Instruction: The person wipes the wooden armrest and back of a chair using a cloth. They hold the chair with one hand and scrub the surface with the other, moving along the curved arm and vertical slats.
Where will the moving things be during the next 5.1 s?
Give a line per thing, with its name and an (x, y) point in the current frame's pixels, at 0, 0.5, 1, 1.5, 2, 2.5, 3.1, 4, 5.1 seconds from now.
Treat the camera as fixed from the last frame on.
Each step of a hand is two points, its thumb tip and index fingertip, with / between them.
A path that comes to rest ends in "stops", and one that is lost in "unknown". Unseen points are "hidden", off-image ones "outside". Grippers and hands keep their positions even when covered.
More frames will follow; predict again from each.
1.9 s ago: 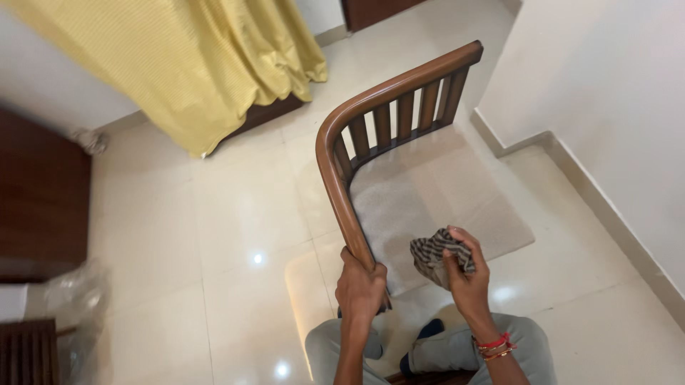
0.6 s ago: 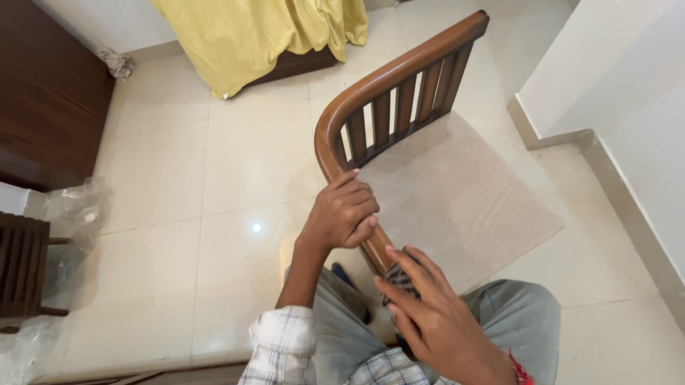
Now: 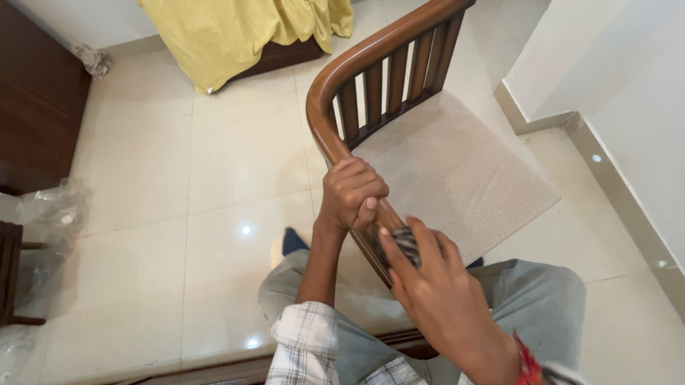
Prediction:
wooden corner chair with beige seat: (420, 166) (419, 172) (423, 172) (426, 169) (423, 167) (420, 169) (423, 168) (377, 152) (371, 145)
striped grey cloth: (402, 245) (401, 233) (406, 245) (416, 263) (417, 269) (408, 253) (410, 257) (483, 205) (491, 162)
left hand: (376, 194)/(377, 194) (360, 179)/(367, 179) (358, 182)/(368, 181) (358, 183)/(369, 181) (356, 182)/(368, 181) (357, 182)/(369, 180) (359, 182)/(369, 181) (384, 180)/(387, 180) (364, 162)/(359, 173)
right hand: (397, 278)/(385, 236) (389, 257)/(380, 216) (392, 280)/(384, 230) (400, 295)/(386, 247) (403, 299)/(389, 257) (395, 285)/(375, 246) (395, 282)/(377, 248) (474, 220)/(462, 214) (445, 173)/(440, 154)

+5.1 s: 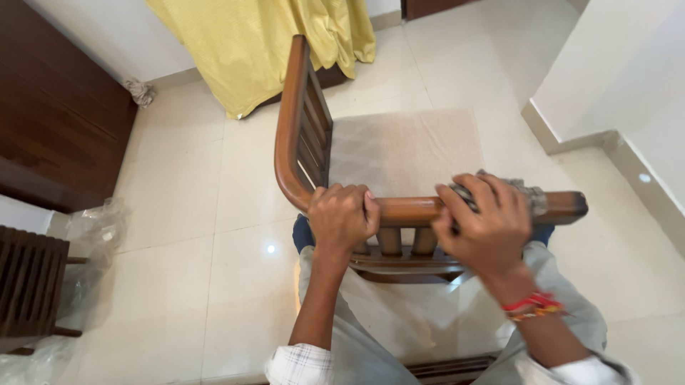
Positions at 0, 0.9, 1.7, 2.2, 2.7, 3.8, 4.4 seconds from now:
striped grey cloth: (498, 197) (443, 205) (452, 207) (404, 216) (420, 213) (495, 215) (444, 220)
right hand: (450, 207)/(443, 187) (390, 226)/(385, 211) (426, 247)/(417, 219) (392, 238)/(384, 204) (399, 217)/(410, 200) (483, 216)/(492, 202) (436, 219)/(445, 204)

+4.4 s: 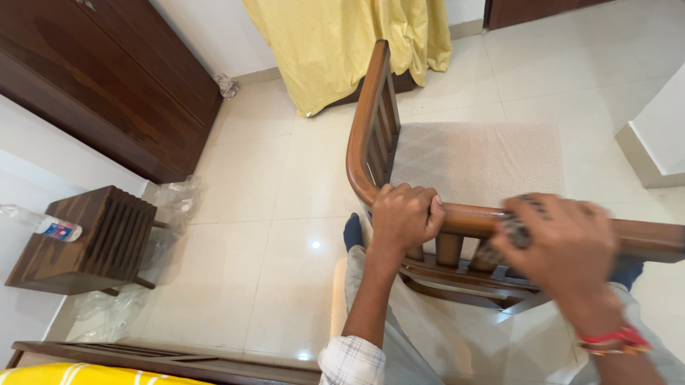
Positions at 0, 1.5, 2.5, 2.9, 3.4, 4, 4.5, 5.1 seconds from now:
wooden corner chair with beige seat: (444, 176) (454, 170) (480, 170) (483, 167) (475, 165) (469, 167) (458, 170) (448, 177)
striped grey cloth: (514, 228) (475, 218) (656, 218) (619, 258) (609, 263) (593, 272) (612, 218) (562, 213)
left hand: (435, 196)/(430, 205) (434, 192)/(431, 199) (436, 177)/(431, 184) (440, 179)/(434, 187) (435, 180)/(431, 187) (433, 182)/(429, 190) (436, 189)/(433, 196) (434, 192)/(431, 202)
right hand: (504, 225)/(516, 211) (462, 217)/(473, 202) (578, 230)/(613, 216) (558, 262)/(601, 244) (556, 264)/(595, 249) (553, 276)/(592, 258) (565, 245)/(586, 230) (541, 243)/(542, 211)

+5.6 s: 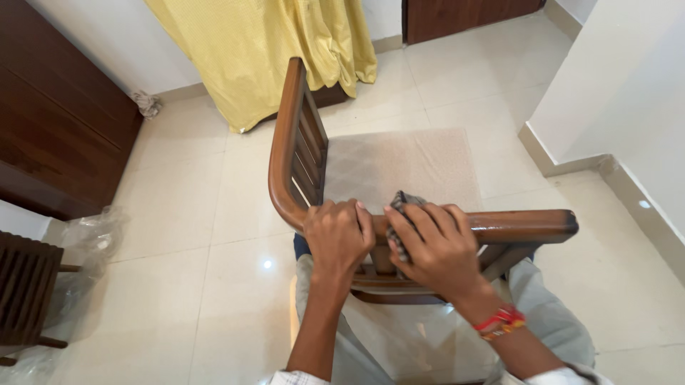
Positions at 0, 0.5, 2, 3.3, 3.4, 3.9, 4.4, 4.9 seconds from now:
wooden corner chair with beige seat: (372, 185) (375, 189) (365, 199) (365, 214) (367, 213) (375, 211) stops
striped grey cloth: (404, 217) (426, 232) (434, 241) (520, 231) (477, 234) (503, 239) (383, 254) (532, 237)
left hand: (360, 204)/(358, 214) (409, 223)/(398, 224) (376, 209)/(362, 227) (336, 234)/(333, 244) stops
right hand: (396, 236)/(393, 211) (426, 237)/(423, 212) (420, 234)/(423, 216) (507, 235)/(504, 229) (465, 234)/(468, 228) (503, 244)/(499, 230) (378, 253)/(382, 242) (521, 233)/(520, 231)

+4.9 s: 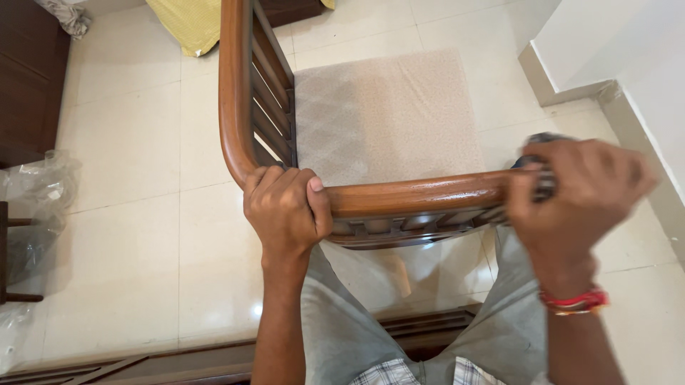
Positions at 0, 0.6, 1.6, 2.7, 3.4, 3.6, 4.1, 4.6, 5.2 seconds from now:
wooden corner chair with beige seat: (362, 144) (365, 145) (368, 144) (367, 145) (365, 146) (368, 146) (370, 140) (373, 144) (378, 146)
striped grey cloth: (542, 166) (567, 172) (602, 162) (437, 224) (437, 222) (429, 225) (435, 220) (465, 224) (475, 225)
right hand: (531, 162)/(528, 159) (562, 164)/(554, 159) (609, 170)/(607, 148) (415, 234)/(409, 226) (418, 234)/(424, 228) (417, 232)/(424, 230) (422, 231)/(427, 229) (455, 232)/(469, 232) (466, 231)/(480, 225)

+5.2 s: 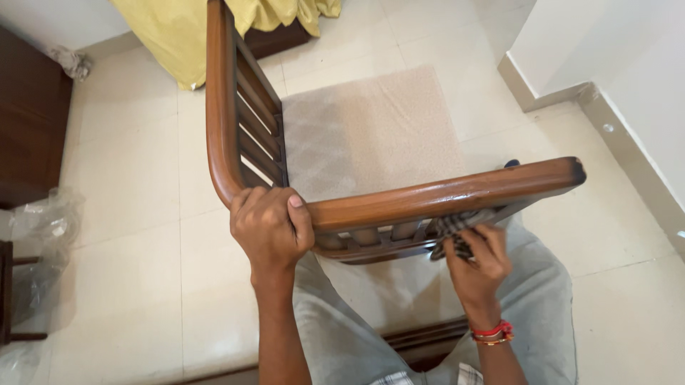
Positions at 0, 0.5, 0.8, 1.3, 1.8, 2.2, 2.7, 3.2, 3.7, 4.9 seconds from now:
wooden corner chair with beige seat: (351, 160) (350, 156) (350, 158) (349, 158) (350, 163) (345, 162) (346, 160) (380, 155) (377, 144) (399, 151)
striped grey cloth: (458, 230) (439, 240) (450, 228) (483, 234) (461, 180) (453, 175) (519, 125) (574, 65) (390, 203) (554, 123)
left hand: (292, 191)/(296, 202) (293, 191)/(295, 202) (292, 191)/(294, 203) (291, 193)/(295, 205) (291, 194)/(295, 204) (282, 193)/(288, 205) (368, 188)/(361, 194) (450, 225)/(420, 199) (368, 181)/(349, 196) (372, 178)/(359, 194)
right hand: (450, 236)/(463, 229) (432, 242)/(443, 232) (440, 235)/(452, 229) (496, 244)/(507, 234) (446, 199)/(437, 182) (430, 204)/(437, 181) (513, 148)/(517, 116) (579, 85)/(565, 69) (381, 225)/(380, 201) (547, 141)/(570, 98)

